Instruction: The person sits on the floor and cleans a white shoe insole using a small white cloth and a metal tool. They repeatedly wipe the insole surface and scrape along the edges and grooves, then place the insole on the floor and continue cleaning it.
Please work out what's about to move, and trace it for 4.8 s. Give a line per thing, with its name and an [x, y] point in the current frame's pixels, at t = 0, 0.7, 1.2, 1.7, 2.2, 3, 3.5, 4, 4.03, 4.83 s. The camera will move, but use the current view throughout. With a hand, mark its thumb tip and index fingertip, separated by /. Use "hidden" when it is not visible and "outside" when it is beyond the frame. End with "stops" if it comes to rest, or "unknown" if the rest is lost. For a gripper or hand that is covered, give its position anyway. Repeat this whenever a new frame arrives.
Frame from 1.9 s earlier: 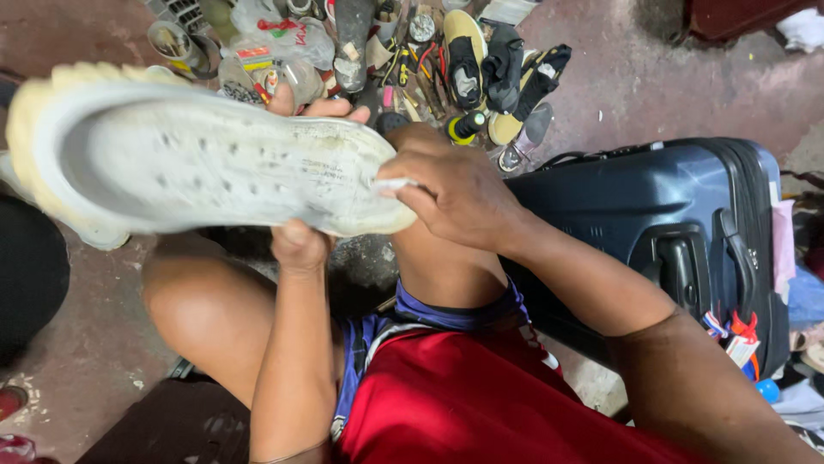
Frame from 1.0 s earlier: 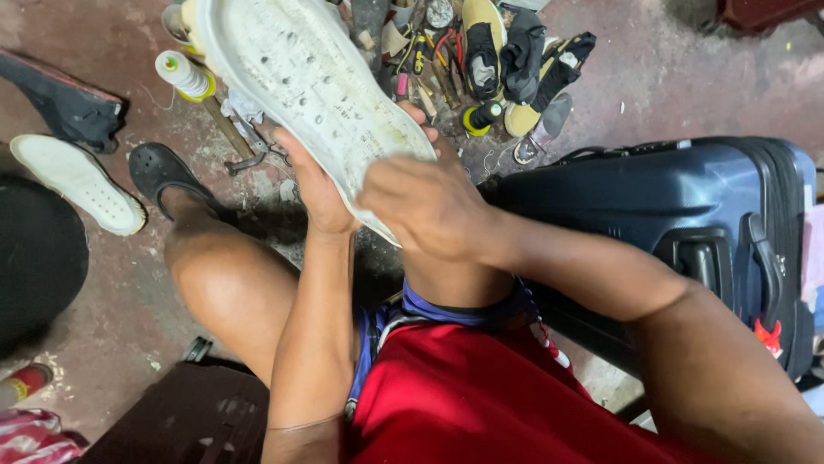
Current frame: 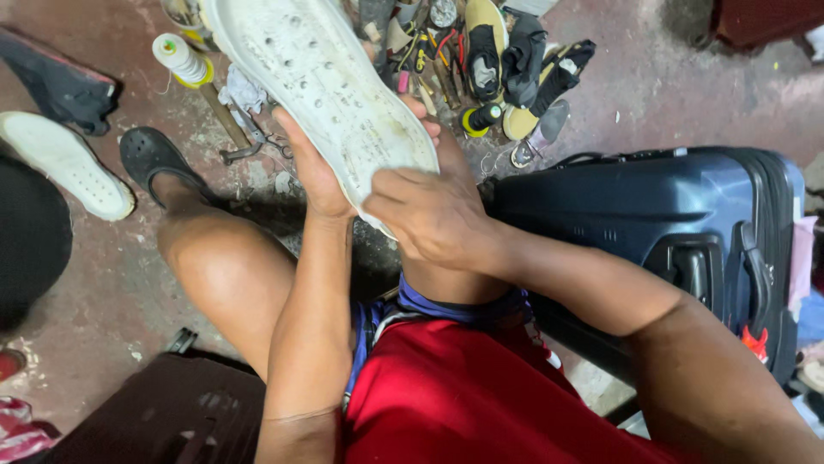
white shoe sole with cream tread: [328, 97] [318, 118] [339, 110] [365, 115] [341, 115] [284, 135] [252, 127] [417, 185] [415, 184] [307, 106]
small white cloth: hidden [387, 159] [407, 134] [374, 185] [348, 226] [406, 226] [459, 167] [518, 117] [513, 113] outside
left hand: [266, 120]/[367, 53] [267, 112]/[303, 58] [269, 94]/[329, 46] [274, 88]/[372, 71] [267, 102]/[350, 66] [213, 168]/[329, 84] [273, 215]/[283, 56] [384, 138]/[411, 106] [389, 138]/[417, 111] [240, 58]/[267, 22]
right hand: [381, 222]/[367, 208] [384, 150]/[378, 136] [404, 137]/[403, 118] [405, 253]/[389, 234] [355, 213]/[343, 205] [432, 221]/[419, 210] [454, 171]/[450, 155] [498, 120]/[503, 108] [496, 115]/[498, 106] [407, 13]/outside

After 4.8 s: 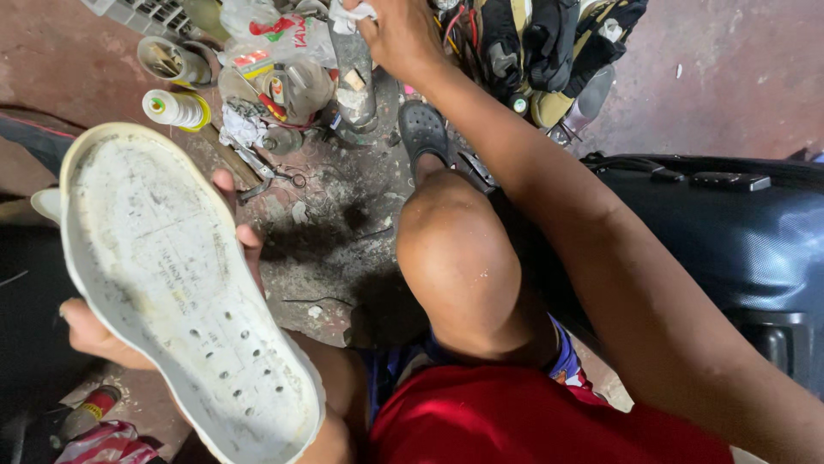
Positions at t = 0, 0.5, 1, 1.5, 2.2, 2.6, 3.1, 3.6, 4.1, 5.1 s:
white shoe sole with cream tread: [187, 290] [218, 290] [264, 279] [266, 268] [292, 318] [284, 349] [280, 346] [270, 366] [268, 377] [264, 356]
small white cloth: [349, 14] [305, 32] stops
metal scissors: [478, 169] [478, 169] [478, 169] [478, 169] [486, 151] [382, 232] [377, 227] [373, 229] [379, 233] [376, 244]
left hand: [46, 322]/[117, 191] [106, 318]/[160, 182] [178, 286]/[232, 172] [173, 283]/[247, 164] [227, 354]/[263, 193] [215, 390]/[254, 212] [213, 386]/[238, 216] [209, 428]/[213, 220] [206, 437]/[204, 221] [181, 408]/[221, 209]
right hand: [351, 28]/[352, 4] [433, 52]/[434, 18] [472, 177]/[488, 156] [468, 179]/[486, 159] [472, 187]/[467, 191] [389, 284]/[386, 266] [383, 286]/[384, 274] [380, 294]/[382, 278] [385, 291]/[390, 278] [388, 297]/[379, 281]

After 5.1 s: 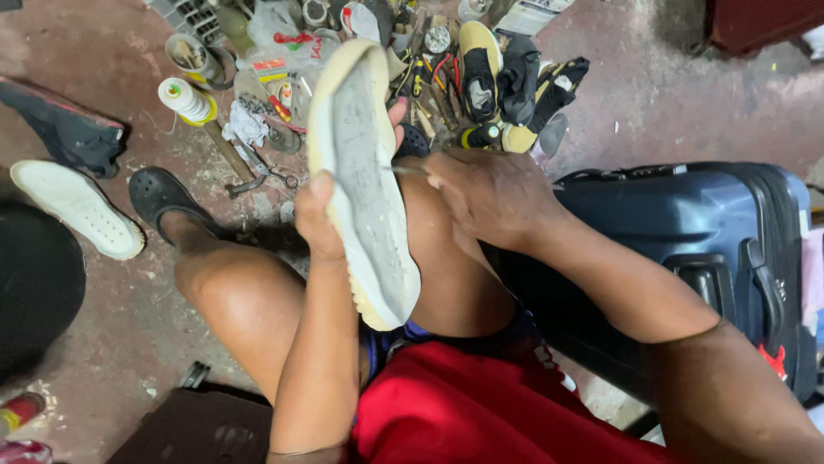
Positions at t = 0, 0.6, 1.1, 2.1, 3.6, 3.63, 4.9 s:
white shoe sole with cream tread: [362, 184] [353, 205] [373, 206] [376, 203] [378, 203] [378, 203] [377, 196]
metal scissors: [416, 169] [431, 122] [410, 80] [403, 99] [399, 103] [399, 102] [405, 73]
left hand: [324, 176]/[344, 77] [297, 146]/[356, 89] [349, 150]/[360, 91] [351, 128]/[358, 86] [344, 119]/[361, 85] [346, 120]/[362, 86] [344, 119]/[360, 79]
right hand: [439, 183]/[436, 167] [449, 135]/[463, 128] [427, 98]/[437, 94] [431, 108]/[425, 92] [419, 101]/[422, 101] [418, 104]/[422, 104] [423, 95]/[426, 84]

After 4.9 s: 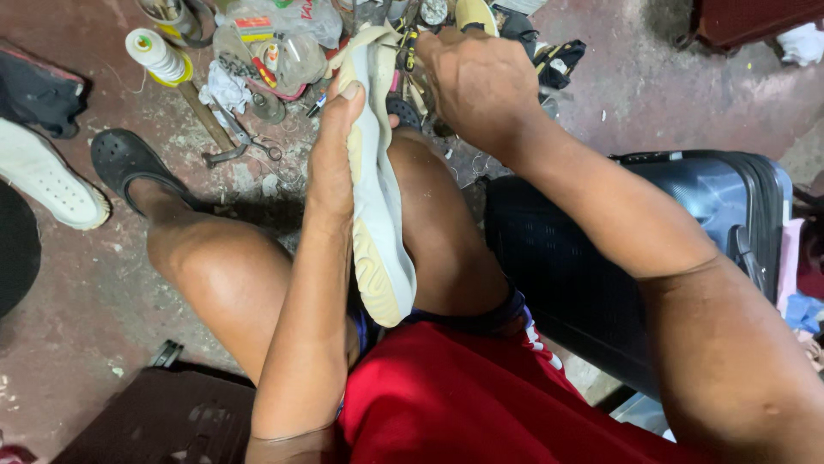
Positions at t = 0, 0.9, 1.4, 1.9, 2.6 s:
white shoe sole with cream tread: [377, 177] [373, 171] [372, 168] [342, 225] [171, 140]
metal scissors: [412, 52] [410, 106] [418, 112] [438, 42] [454, 139]
left hand: [351, 92]/[366, 53] [345, 97]/[358, 47] [341, 97]/[361, 52] [291, 98]/[390, 80] [305, 219]/[329, 109]
right hand: [430, 76]/[433, 66] [413, 99]/[414, 85] [419, 113]/[429, 108] [415, 66]/[431, 66] [413, 122]/[410, 129]

